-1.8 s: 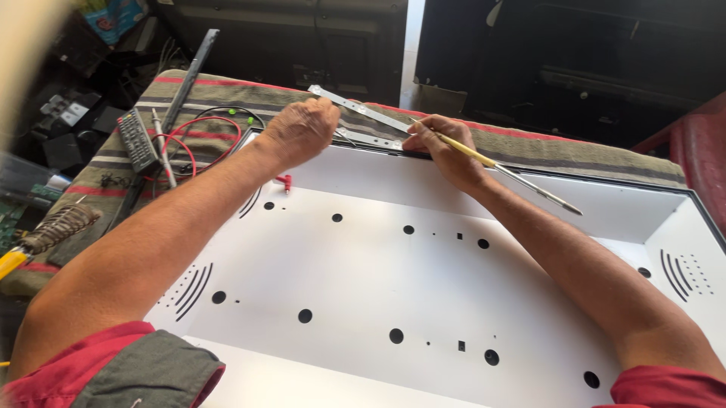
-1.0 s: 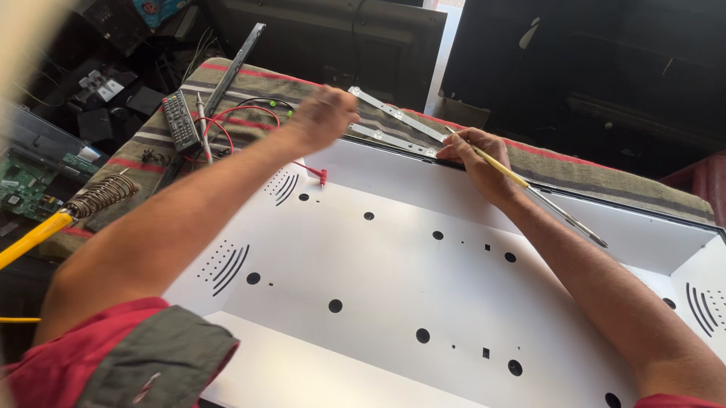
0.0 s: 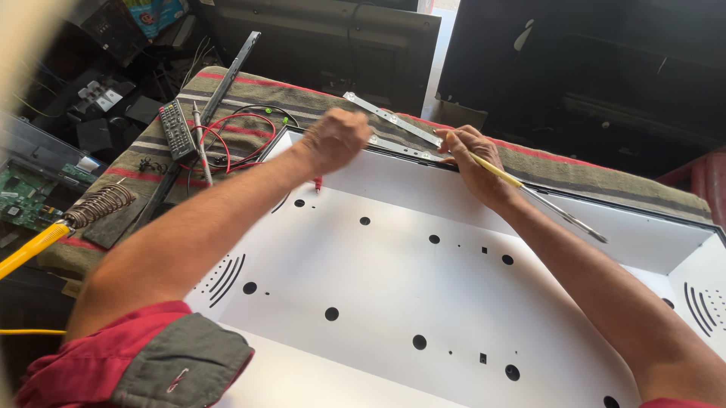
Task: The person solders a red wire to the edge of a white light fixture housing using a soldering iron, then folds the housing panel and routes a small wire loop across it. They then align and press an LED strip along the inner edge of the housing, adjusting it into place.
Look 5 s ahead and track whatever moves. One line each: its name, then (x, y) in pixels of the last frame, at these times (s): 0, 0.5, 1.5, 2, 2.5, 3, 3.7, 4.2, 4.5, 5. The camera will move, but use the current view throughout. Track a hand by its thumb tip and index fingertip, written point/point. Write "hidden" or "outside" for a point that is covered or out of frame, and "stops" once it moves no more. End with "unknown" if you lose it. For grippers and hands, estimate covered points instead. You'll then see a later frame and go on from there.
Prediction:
yellow-handled long screwdriver: (516, 184) (523, 174) (535, 153) (493, 132) (500, 143) (494, 147) (490, 141) (495, 141) (493, 142) (487, 157)
left hand: (346, 131)/(347, 131) (174, 124)/(168, 116) (311, 115)/(309, 121) (314, 130)/(313, 132) (311, 129)/(310, 129) (311, 130)/(310, 130) (317, 130)/(316, 129) (313, 131)/(312, 132) stops
right hand: (450, 135)/(436, 135) (445, 143)/(441, 135) (443, 140)/(437, 141) (402, 141)/(398, 142) (408, 148)/(405, 148) (404, 152)/(404, 154) (397, 146)/(397, 151) (402, 148)/(401, 152) (401, 151)/(400, 155) (397, 153)/(400, 155)

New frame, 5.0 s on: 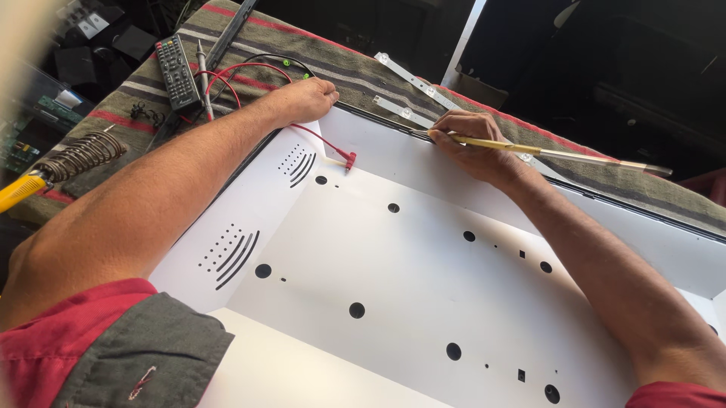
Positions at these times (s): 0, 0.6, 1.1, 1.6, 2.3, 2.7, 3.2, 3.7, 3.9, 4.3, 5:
yellow-handled long screwdriver: (535, 152) (522, 158) (536, 146) (529, 146) (523, 144) (521, 144) (516, 145) (527, 143) stops
left hand: (334, 94)/(331, 90) (331, 96)/(329, 92) (334, 94)/(332, 92) (375, 108)/(376, 113) (397, 125)/(392, 123) (391, 118)/(389, 117) (394, 116)/(385, 124) (392, 119)/(391, 118) (394, 119)/(392, 119) (396, 117)/(394, 115) (342, 89)/(339, 85)
right hand: (432, 134)/(434, 137) (423, 133)/(427, 139) (433, 127)/(432, 136) (431, 127)/(430, 134) (430, 128)/(430, 133) (429, 128)/(429, 132) (424, 129)/(426, 135) (431, 122)/(430, 128) (432, 122)/(430, 128) (434, 119)/(432, 130) (436, 117)/(432, 128)

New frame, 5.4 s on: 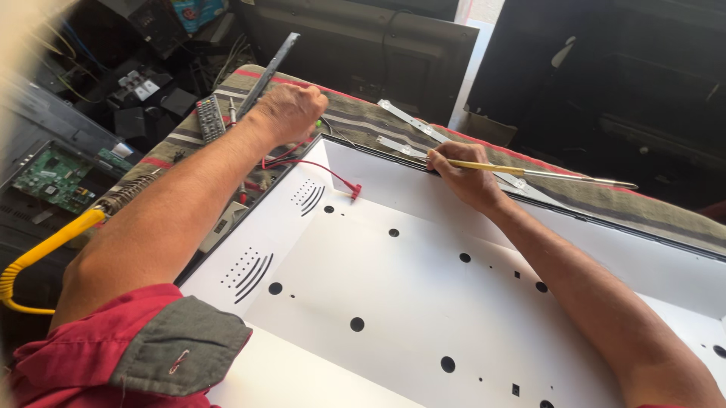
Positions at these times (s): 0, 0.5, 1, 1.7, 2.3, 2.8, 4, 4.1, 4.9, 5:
yellow-handled long screwdriver: (518, 171) (520, 171) (521, 170) (530, 147) (338, 64) (224, 104) (190, 185) (197, 218) stops
red test lead with plug: (286, 154) (286, 154) (286, 154) (286, 154) (286, 154) (286, 154) (286, 154) (286, 143) (200, 351) (200, 351)
left hand: (308, 118)/(308, 111) (274, 98)/(276, 89) (244, 82)/(246, 74) (100, 84)/(88, 89) (173, 134)/(180, 124) (154, 197)/(154, 198) (281, 165)/(294, 136) (289, 159)/(300, 141) (267, 396)/(289, 329) outside
right hand: (430, 154)/(430, 164) (432, 154)/(429, 160) (432, 153)/(429, 159) (449, 124)/(442, 133) (332, 112)/(338, 123) (244, 146)/(260, 150) outside outside outside outside

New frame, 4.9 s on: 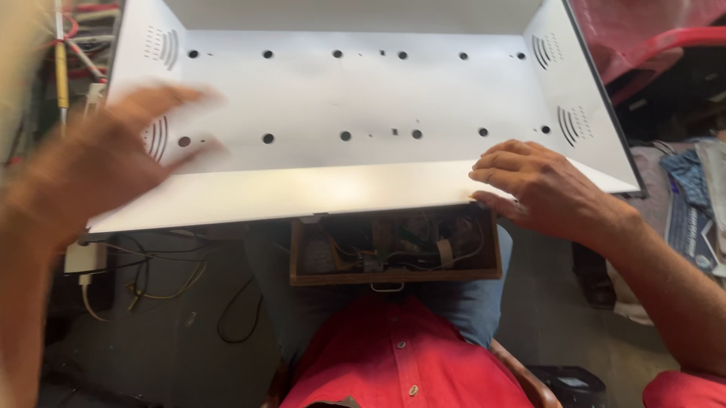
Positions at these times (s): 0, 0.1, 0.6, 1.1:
left hand: (205, 155)/(196, 101) (278, 210)/(281, 149) (339, 228)/(343, 183) (343, 223)/(347, 184)
right hand: (475, 201)/(473, 178) (483, 205)/(482, 183) (499, 208)/(484, 200) (489, 203)/(474, 187)

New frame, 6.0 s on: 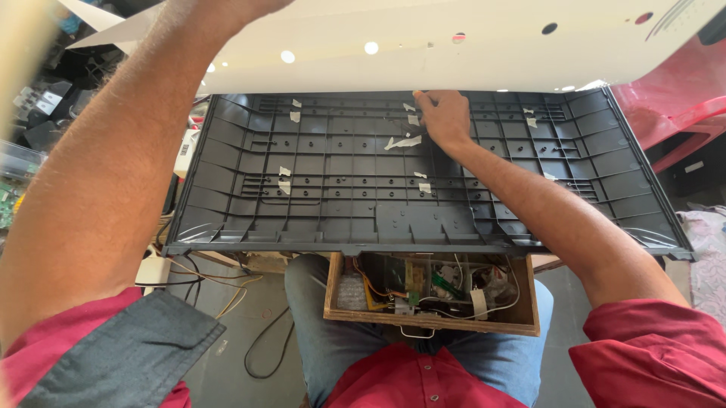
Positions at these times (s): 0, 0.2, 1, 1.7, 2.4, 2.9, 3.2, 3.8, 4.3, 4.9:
white perforated reflector sheet: hidden (432, 42) (415, 137) (422, 137) (423, 128) (413, 140) (413, 147) stops
thin red and black wire loop: hidden hidden hidden (413, 90) (404, 88) (418, 96) (418, 94) (416, 93) (435, 81) (423, 77)
right hand: (415, 91)/(419, 106) (416, 94)/(428, 98) (469, 138)/(479, 126) (479, 154)/(490, 138) (443, 170)/(448, 146) (495, 234)/(471, 160) (492, 229)/(472, 206) (428, 105)/(429, 101) (424, 93)/(424, 101) (428, 94)/(423, 96)

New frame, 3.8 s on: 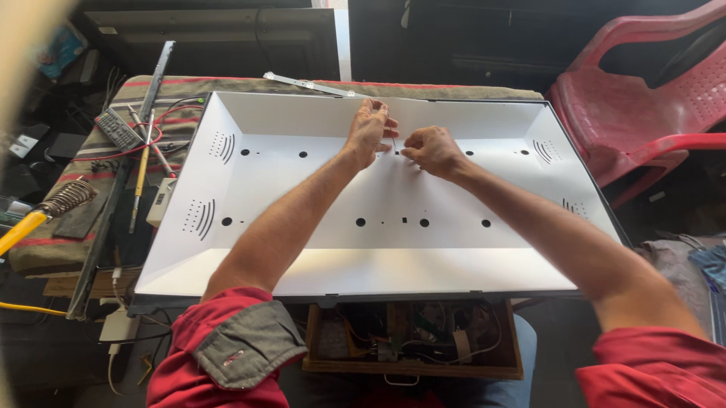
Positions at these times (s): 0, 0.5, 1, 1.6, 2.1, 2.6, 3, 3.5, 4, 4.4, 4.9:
thin red and black wire loop: (392, 138) (410, 127) (399, 123) (394, 128) (394, 122) (396, 120) (392, 134) (385, 162) (357, 169) (387, 174) (387, 174)
left hand: (386, 104)/(389, 107) (398, 136)/(398, 136) (393, 134)/(390, 137) (396, 134)/(394, 137) (388, 129)/(393, 132) (388, 128)/(392, 132) (392, 126)/(388, 141) (378, 161)/(385, 157) (315, 164)/(323, 154) (181, 155)/(167, 144) (184, 167)/(177, 163)
right hand: (404, 151)/(405, 147) (399, 139)/(400, 146) (403, 140)/(398, 141) (398, 141)/(399, 146) (402, 148)/(400, 149) (401, 139)/(400, 147) (386, 156)/(386, 159) (410, 176)/(409, 152) (431, 169)/(432, 145) (515, 143)/(539, 123) (589, 190)/(598, 186)

